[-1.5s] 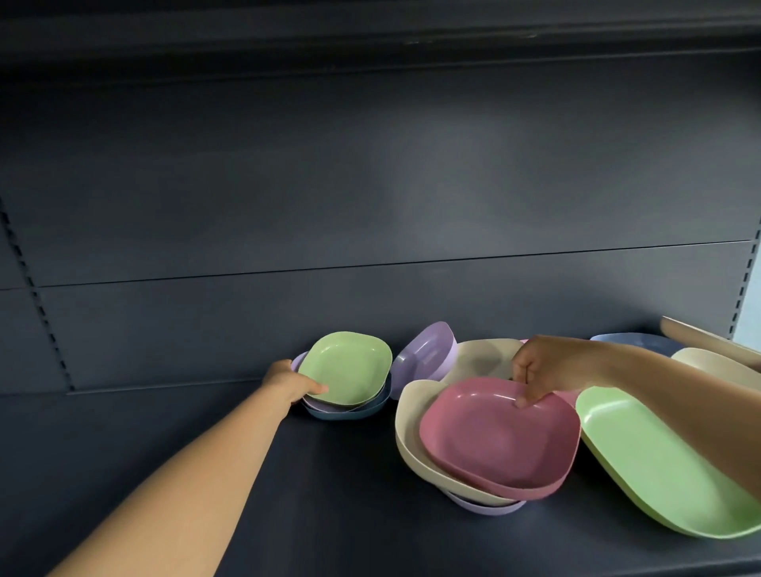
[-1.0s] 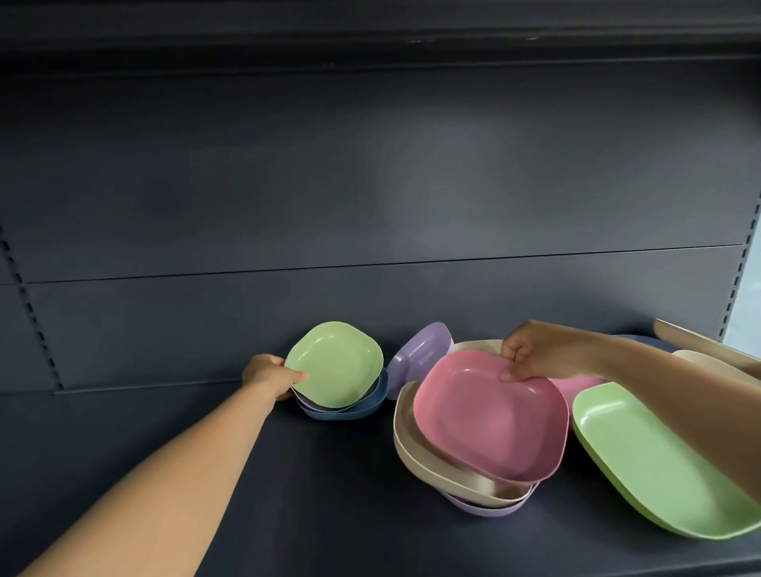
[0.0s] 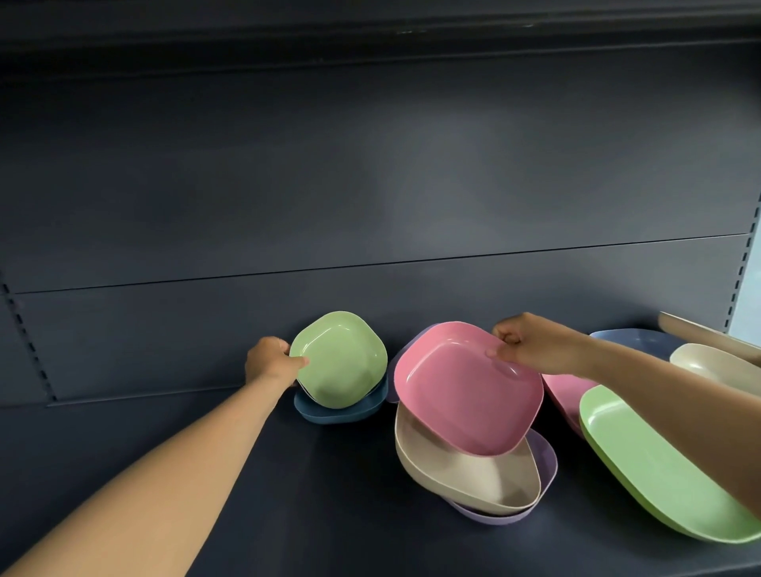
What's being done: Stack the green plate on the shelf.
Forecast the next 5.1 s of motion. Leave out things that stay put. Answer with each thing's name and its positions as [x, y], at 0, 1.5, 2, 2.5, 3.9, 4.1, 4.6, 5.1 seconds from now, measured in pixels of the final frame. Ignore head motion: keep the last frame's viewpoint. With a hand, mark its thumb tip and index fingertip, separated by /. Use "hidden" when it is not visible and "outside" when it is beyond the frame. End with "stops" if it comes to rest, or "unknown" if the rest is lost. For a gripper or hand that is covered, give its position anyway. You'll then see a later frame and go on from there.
small green square plate: [339, 359] [333, 347] [176, 345] outside outside outside outside outside
pink square plate: [468, 388] [460, 364] [320, 360] outside outside outside outside outside
left hand: [304, 363]/[293, 364] [290, 327]/[293, 331] [143, 379]/[132, 371] outside outside outside outside outside
right hand: [490, 351]/[508, 358] [483, 330]/[497, 341] [335, 333]/[336, 342] outside outside outside outside outside

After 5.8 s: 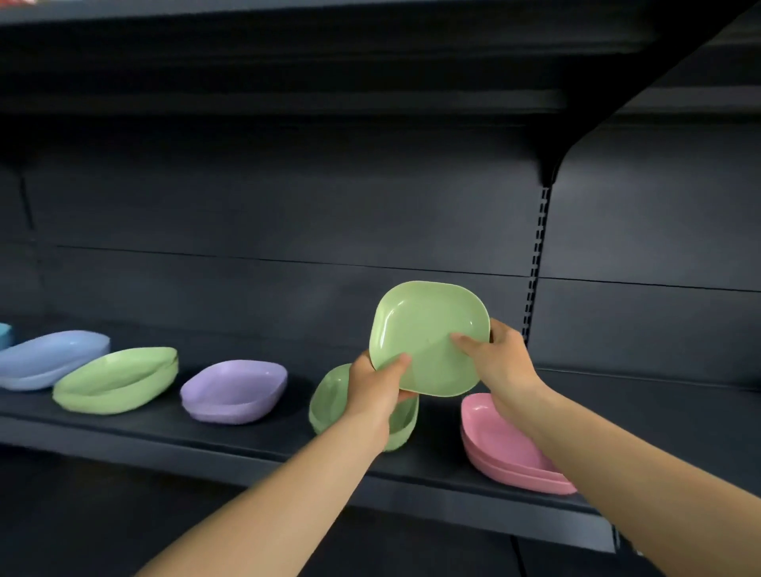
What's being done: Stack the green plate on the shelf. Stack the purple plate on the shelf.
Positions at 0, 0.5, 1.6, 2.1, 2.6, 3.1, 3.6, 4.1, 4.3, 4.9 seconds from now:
small green square plate: [429, 338] [185, 332] [128, 372] stops
left hand: [405, 352]/[398, 344] [163, 334]/[160, 331] [100, 380]/[112, 350] [107, 373]/[119, 335] [227, 353]/[245, 316] [516, 418]/[514, 361] outside/[760, 389] outside outside outside
right hand: [455, 334]/[457, 321] [219, 329]/[229, 316] [152, 385]/[176, 362] [150, 364]/[190, 347] [266, 368]/[293, 317] [639, 479]/[646, 384] outside outside outside outside

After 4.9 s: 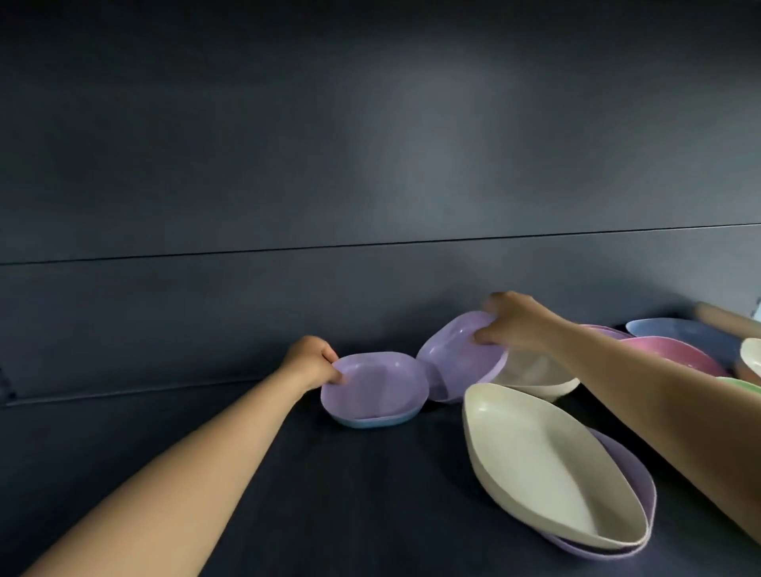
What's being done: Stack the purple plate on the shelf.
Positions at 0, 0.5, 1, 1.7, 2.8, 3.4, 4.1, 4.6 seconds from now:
small purple square plate: [375, 385] [361, 379] [336, 331] outside hidden hidden outside outside
small purple square plate: [461, 355] [457, 340] [442, 295] outside outside outside outside outside
left hand: [343, 381]/[340, 372] [329, 358]/[323, 357] [296, 335]/[290, 333] outside unknown
right hand: [473, 335]/[487, 325] [487, 313]/[483, 315] [467, 280]/[459, 277] [17, 392]/[79, 369] outside outside outside outside

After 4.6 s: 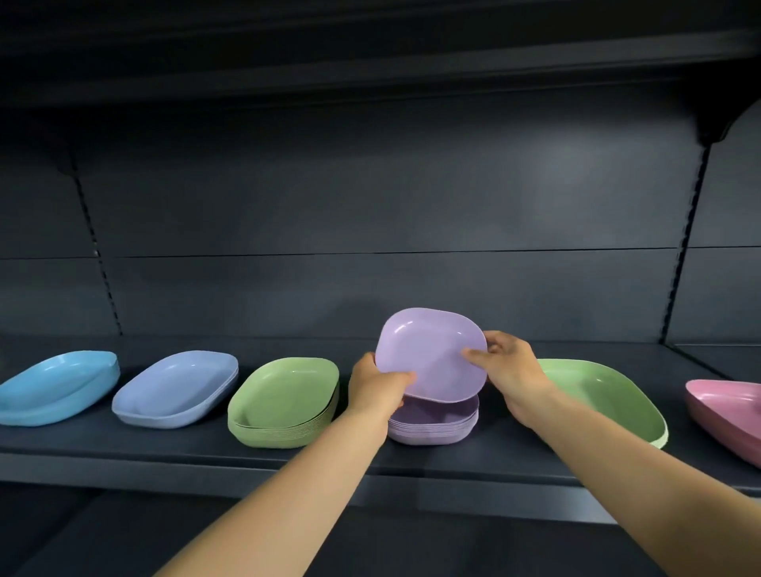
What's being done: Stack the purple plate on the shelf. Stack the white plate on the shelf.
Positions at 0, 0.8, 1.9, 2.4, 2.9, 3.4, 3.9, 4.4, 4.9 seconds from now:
small purple square plate: [430, 355] [425, 395] [414, 394] stops
left hand: [409, 373]/[396, 358] [398, 405]/[391, 369] outside/[718, 320] outside outside outside outside outside outside
right hand: [463, 353]/[464, 342] [450, 405]/[444, 377] outside outside outside outside outside outside outside

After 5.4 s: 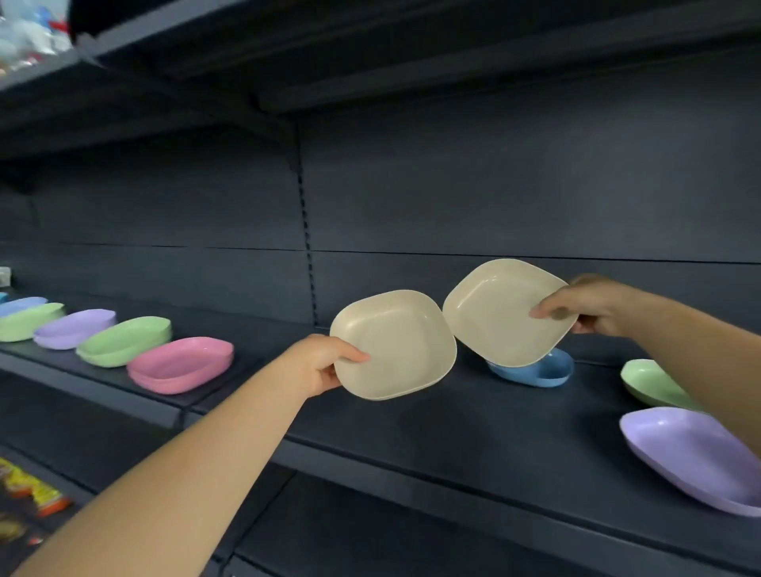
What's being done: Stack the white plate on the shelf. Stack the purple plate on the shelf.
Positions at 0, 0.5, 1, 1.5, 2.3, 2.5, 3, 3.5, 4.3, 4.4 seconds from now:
off-white square plate: [394, 344] [126, 353] [135, 343] [236, 326] [290, 380] stops
off-white square plate: [510, 312] [258, 339] [261, 371] [297, 382] [281, 419] [281, 419] hidden hidden hidden hidden
left hand: [367, 364]/[364, 346] [107, 361]/[109, 348] [124, 349]/[112, 339] [221, 332]/[219, 324] [268, 380]/[280, 358] [270, 380]/[281, 360] [276, 367]/[283, 336] [344, 423]/[355, 362] outside/[755, 381] outside/[742, 384]
right hand: [533, 318]/[542, 309] [293, 329]/[296, 316] [286, 362]/[298, 352] [310, 376]/[328, 366] [308, 385]/[312, 352] [309, 389]/[311, 353] [331, 397]/[348, 352] [500, 525]/[515, 413] outside outside

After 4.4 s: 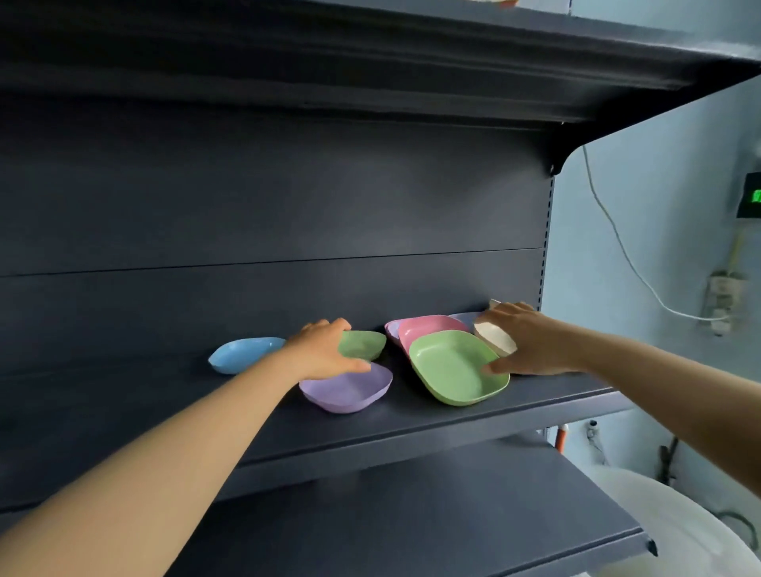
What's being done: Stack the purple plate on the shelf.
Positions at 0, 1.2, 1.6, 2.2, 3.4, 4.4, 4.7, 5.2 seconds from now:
purple square plate: [346, 388] [315, 367] [122, 373] outside outside outside outside outside
large green square plate: [458, 366] [426, 352] [269, 337] outside outside outside outside outside
left hand: [371, 365]/[350, 329] [312, 390]/[283, 365] [104, 399]/[86, 394] outside outside outside outside outside
right hand: [479, 370]/[466, 313] [418, 336]/[422, 329] [278, 322]/[285, 320] outside outside outside outside outside

